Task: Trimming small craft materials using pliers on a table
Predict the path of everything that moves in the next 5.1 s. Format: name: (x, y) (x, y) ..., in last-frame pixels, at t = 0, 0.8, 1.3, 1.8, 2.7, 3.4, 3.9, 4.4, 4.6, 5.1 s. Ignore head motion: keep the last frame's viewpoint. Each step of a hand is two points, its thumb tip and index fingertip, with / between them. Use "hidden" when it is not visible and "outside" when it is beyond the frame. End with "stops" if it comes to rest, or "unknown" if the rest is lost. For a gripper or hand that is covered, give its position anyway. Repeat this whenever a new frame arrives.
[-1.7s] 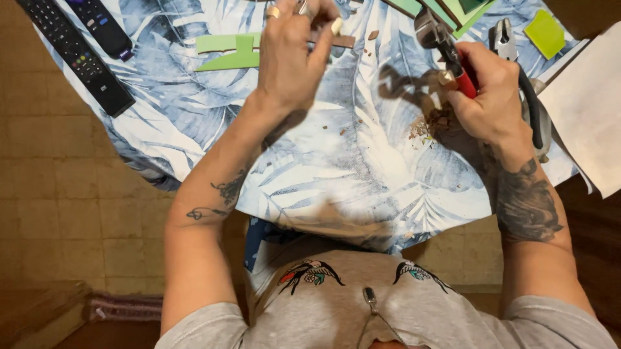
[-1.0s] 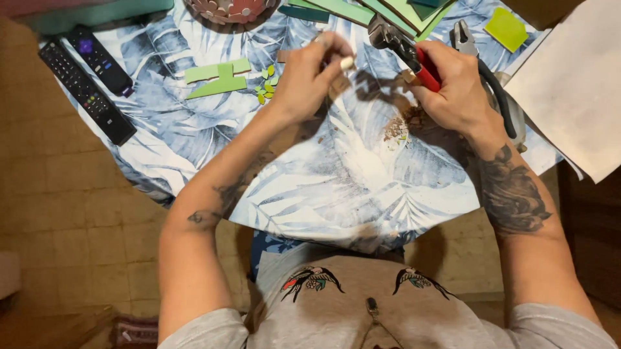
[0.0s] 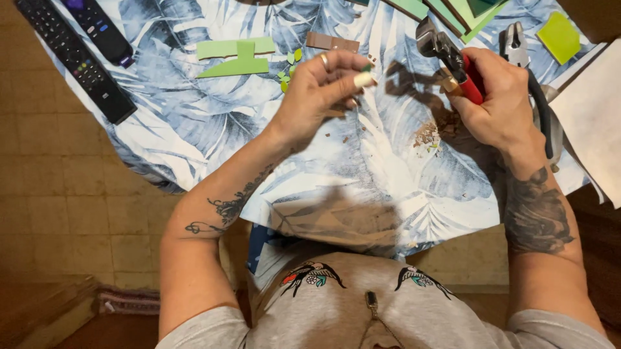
red-handled tile nippers: (450, 58) (442, 65) (449, 62) (465, 55) (500, 42) (474, 55) (452, 69) (436, 82) (431, 85) (431, 86)
dark green tile strip with brown back: (332, 43) (332, 43) (332, 43) (332, 43) (332, 43) (354, 46) (390, 75) (401, 83) stops
small green leaf-shaped tile piece: (367, 70) (312, 70) (309, 64) stops
left hand: (365, 81)/(367, 69) (310, 60)/(308, 64) (392, 122)/(381, 51) (368, 175)/(346, 116) (423, 125)/(453, 112) (347, 33)/(347, 26) (376, 76)/(389, 60) (385, 79)/(396, 69) stops
right hand: (452, 87)/(458, 61) (448, 93)/(454, 63) (453, 94)/(462, 59) (465, 82)/(478, 55) (490, 72)/(494, 46) (457, 80)/(473, 52) (468, 95)/(471, 60) (458, 111)/(459, 69) (452, 114)/(454, 75) (455, 113)/(453, 73)

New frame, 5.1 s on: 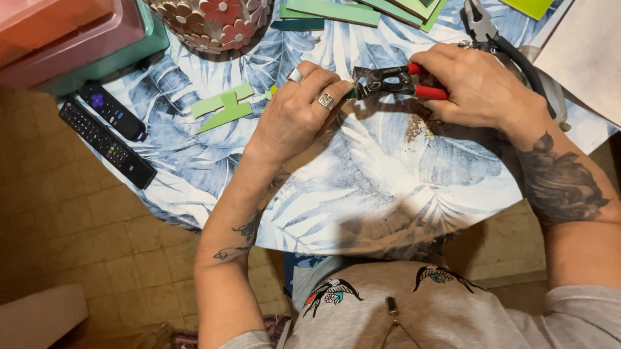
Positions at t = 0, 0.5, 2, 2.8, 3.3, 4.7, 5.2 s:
red-handled tile nippers: (399, 81) (400, 83) (396, 74) (395, 72) (422, 36) (413, 54) (415, 50)
dark green tile strip with brown back: (349, 94) (349, 94) (300, 95) (306, 86) (298, 90) (287, 61) (287, 61)
left hand: (337, 91)/(346, 82) (348, 94)/(348, 85) (324, 79)/(329, 71) (337, 65)/(343, 60) (346, 84)/(339, 70) (311, 42)/(327, 36) (318, 51)/(331, 42)
right hand: (430, 100)/(415, 63) (431, 100)/(416, 65) (419, 95)/(405, 70) (405, 91)/(403, 75) (427, 62)/(427, 46) (444, 75)/(433, 50) (441, 73)/(435, 50)

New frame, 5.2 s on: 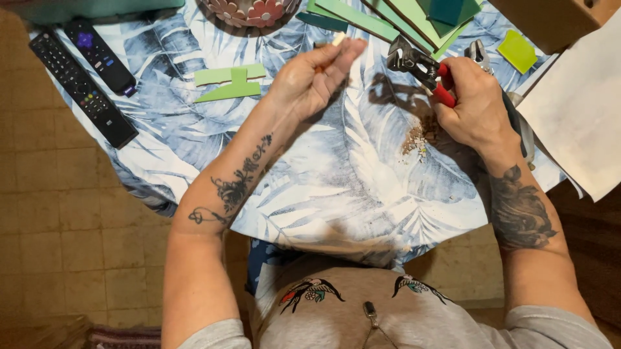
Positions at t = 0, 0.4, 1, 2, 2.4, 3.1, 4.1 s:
red-handled tile nippers: (424, 71) (428, 69) (409, 91) (404, 94) (406, 96) (414, 100) (416, 94)
small dark green tile chip: hidden (349, 60) (364, 68) (368, 78) (370, 80) (383, 76) (394, 65)
left hand: (338, 49)/(350, 44) (346, 73)/(354, 44) (360, 67)/(359, 57) (360, 76)/(359, 65) (361, 69)/(363, 72) (378, 75)/(377, 82) (388, 56)/(383, 74)
right hand: (442, 96)/(442, 74) (443, 93)/(443, 78) (427, 112)/(423, 88) (418, 116)/(415, 86) (424, 118)/(417, 92) (426, 129)/(419, 95) (432, 121)/(423, 82)

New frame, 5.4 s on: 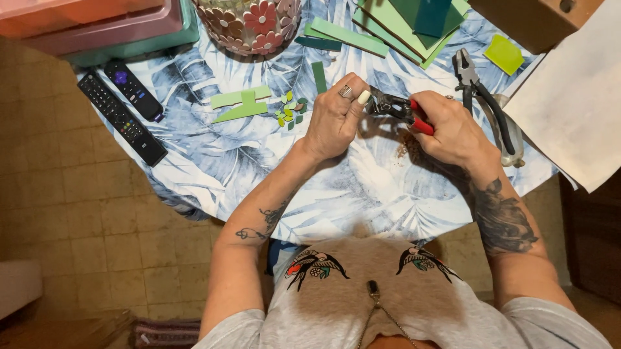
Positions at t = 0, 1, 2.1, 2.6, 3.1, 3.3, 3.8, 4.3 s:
red-handled tile nippers: (402, 110) (412, 114) (417, 120) stops
small dark green tile chip: (370, 98) (374, 103) (381, 110) stops
left hand: (364, 92)/(365, 104) (369, 98)/(371, 108) (376, 108)/(375, 119) stops
right hand: (418, 128)/(410, 106) (432, 140)/(421, 104) (436, 143)/(423, 114) (432, 152)/(421, 116) (429, 151)/(422, 113) (431, 150)/(422, 116) (431, 149)/(421, 112) (431, 145)/(422, 123)

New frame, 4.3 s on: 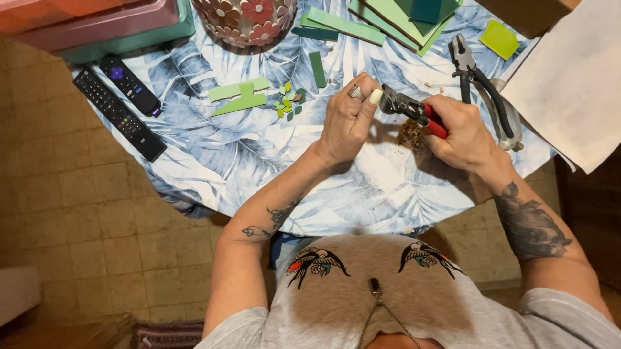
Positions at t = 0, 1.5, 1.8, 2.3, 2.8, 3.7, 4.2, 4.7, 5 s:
red-handled tile nippers: (414, 111) (417, 116) (417, 117) (422, 114) (422, 117) (443, 107) (441, 112) (390, 87) (374, 89)
small dark green tile chip: (382, 97) (381, 104) (382, 105) (388, 102) (390, 103) (390, 126) (393, 126) (338, 87) (331, 81)
left hand: (374, 90)/(379, 106) (376, 100)/(371, 107) (376, 103)/(371, 110) (384, 100)/(383, 105) (383, 97)/(386, 108) (389, 115)/(378, 136) (393, 117)/(392, 131) (333, 79)/(334, 94) (324, 74)/(326, 89)
right hand: (430, 132)/(421, 110) (427, 135)/(418, 105) (428, 138)/(420, 111) (436, 138)/(425, 108) (438, 137)/(430, 118) (392, 130)/(410, 109) (389, 129)/(415, 108) (409, 110)/(394, 79) (393, 109)/(379, 79)

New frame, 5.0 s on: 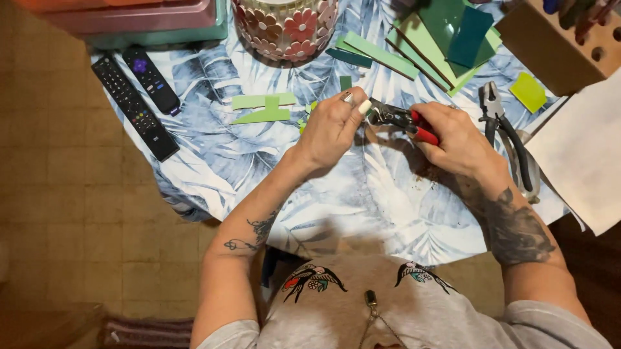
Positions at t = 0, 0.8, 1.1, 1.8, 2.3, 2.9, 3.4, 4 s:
red-handled tile nippers: (404, 120) (406, 126) (406, 127) (410, 136) (407, 138) (411, 137) stops
small dark green tile chip: (370, 111) (376, 116) (377, 118) (381, 127) (382, 133) stops
left hand: (364, 103)/(362, 117) (372, 109)/(368, 120) (373, 111)/(369, 122) (380, 121)/(377, 127) (381, 127)/(378, 134) (377, 124)/(379, 128) (381, 127)/(379, 133) (380, 126)/(378, 134)
right hand: (420, 143)/(410, 111) (420, 149)/(410, 116) (420, 149)/(410, 118) (423, 154)/(414, 126) (423, 157)/(412, 129) stops

